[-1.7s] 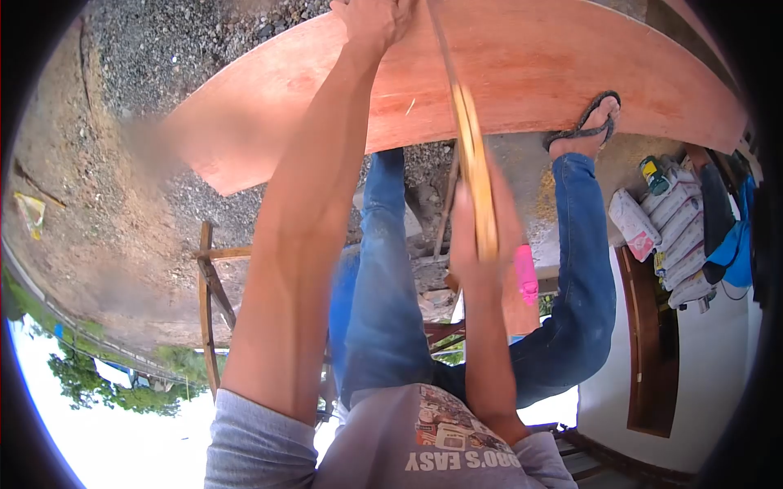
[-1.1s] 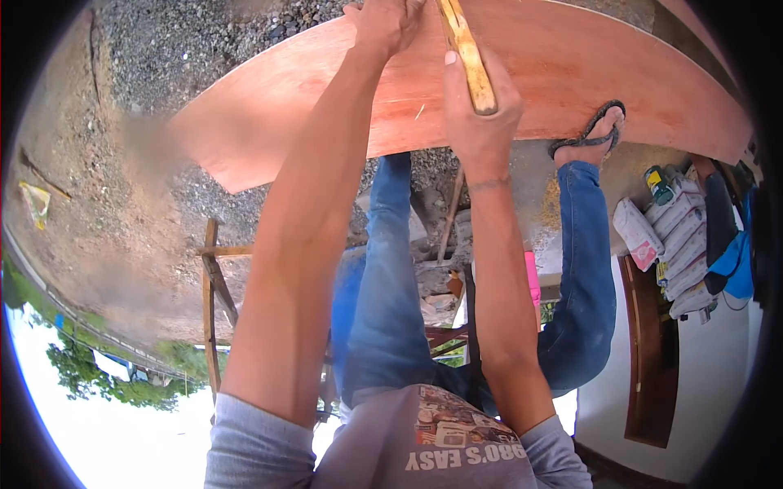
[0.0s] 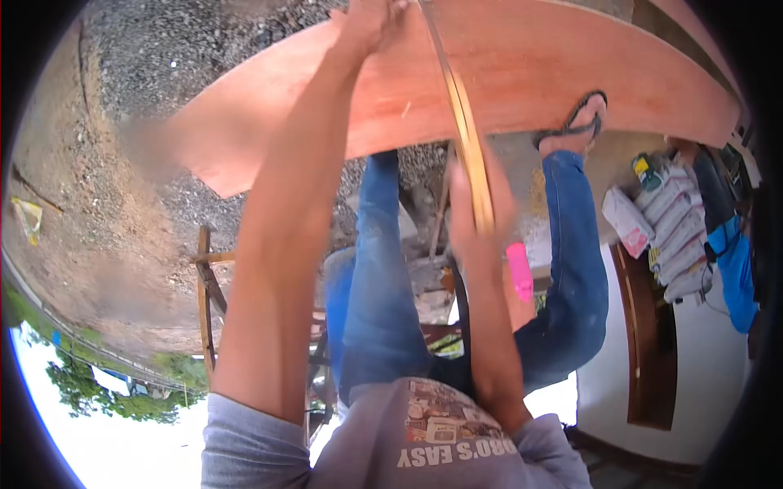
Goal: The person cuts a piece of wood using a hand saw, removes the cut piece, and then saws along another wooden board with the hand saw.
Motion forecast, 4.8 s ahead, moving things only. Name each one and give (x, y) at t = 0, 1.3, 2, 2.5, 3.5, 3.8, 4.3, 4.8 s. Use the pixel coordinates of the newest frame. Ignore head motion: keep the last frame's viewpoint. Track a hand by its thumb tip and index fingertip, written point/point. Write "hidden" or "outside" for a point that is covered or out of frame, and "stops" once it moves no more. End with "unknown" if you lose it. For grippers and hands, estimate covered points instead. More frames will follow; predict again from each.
hand saw with wooden handle: (462, 112) (437, 29) (468, 164) (471, 180) (474, 208) (437, 33) (436, 33) (447, 46)
right hand: (458, 172)/(479, 136) (437, 87)/(445, 72) (464, 238)/(480, 202) (464, 231)/(485, 192) (467, 260)/(490, 221) (438, 78)/(447, 63) (435, 84)/(446, 64) (440, 95)/(446, 81)

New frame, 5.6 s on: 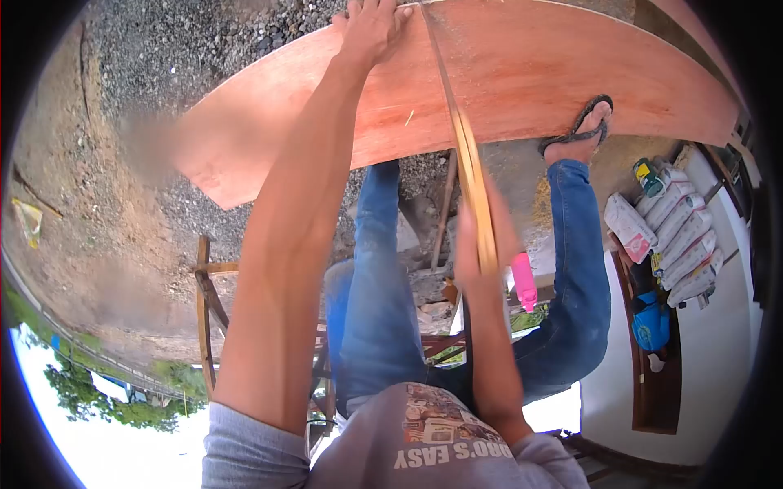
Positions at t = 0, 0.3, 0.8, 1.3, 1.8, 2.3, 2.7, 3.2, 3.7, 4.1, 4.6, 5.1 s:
hand saw with wooden handle: (466, 141) (473, 171) (480, 190) (477, 184) (486, 224) (484, 232) (466, 159) (472, 162) (469, 153) (436, 51) (435, 49) (433, 65)
right hand: (464, 195)/(477, 165) (471, 238)/(491, 200) (479, 266)/(494, 230) (477, 246)/(494, 211) (478, 275)/(499, 239) (476, 283)/(500, 245) (464, 227)/(480, 193) (471, 229)/(485, 197) (467, 225)/(483, 191) (435, 103)/(444, 89) (432, 89)/(438, 82) (432, 108)/(443, 91)

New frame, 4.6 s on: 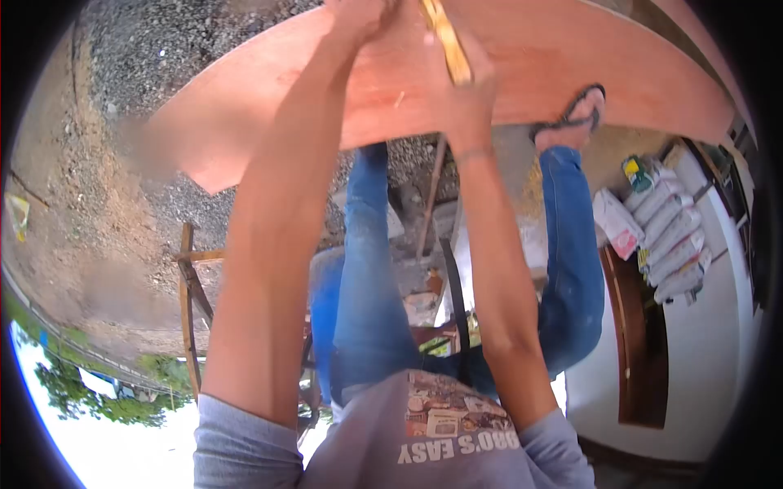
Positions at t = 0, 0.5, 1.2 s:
hand saw with wooden handle: (442, 24) (440, 39) (482, 218)
right hand: (437, 63)/(442, 58) (437, 82)/(447, 66) (476, 259)/(499, 220)

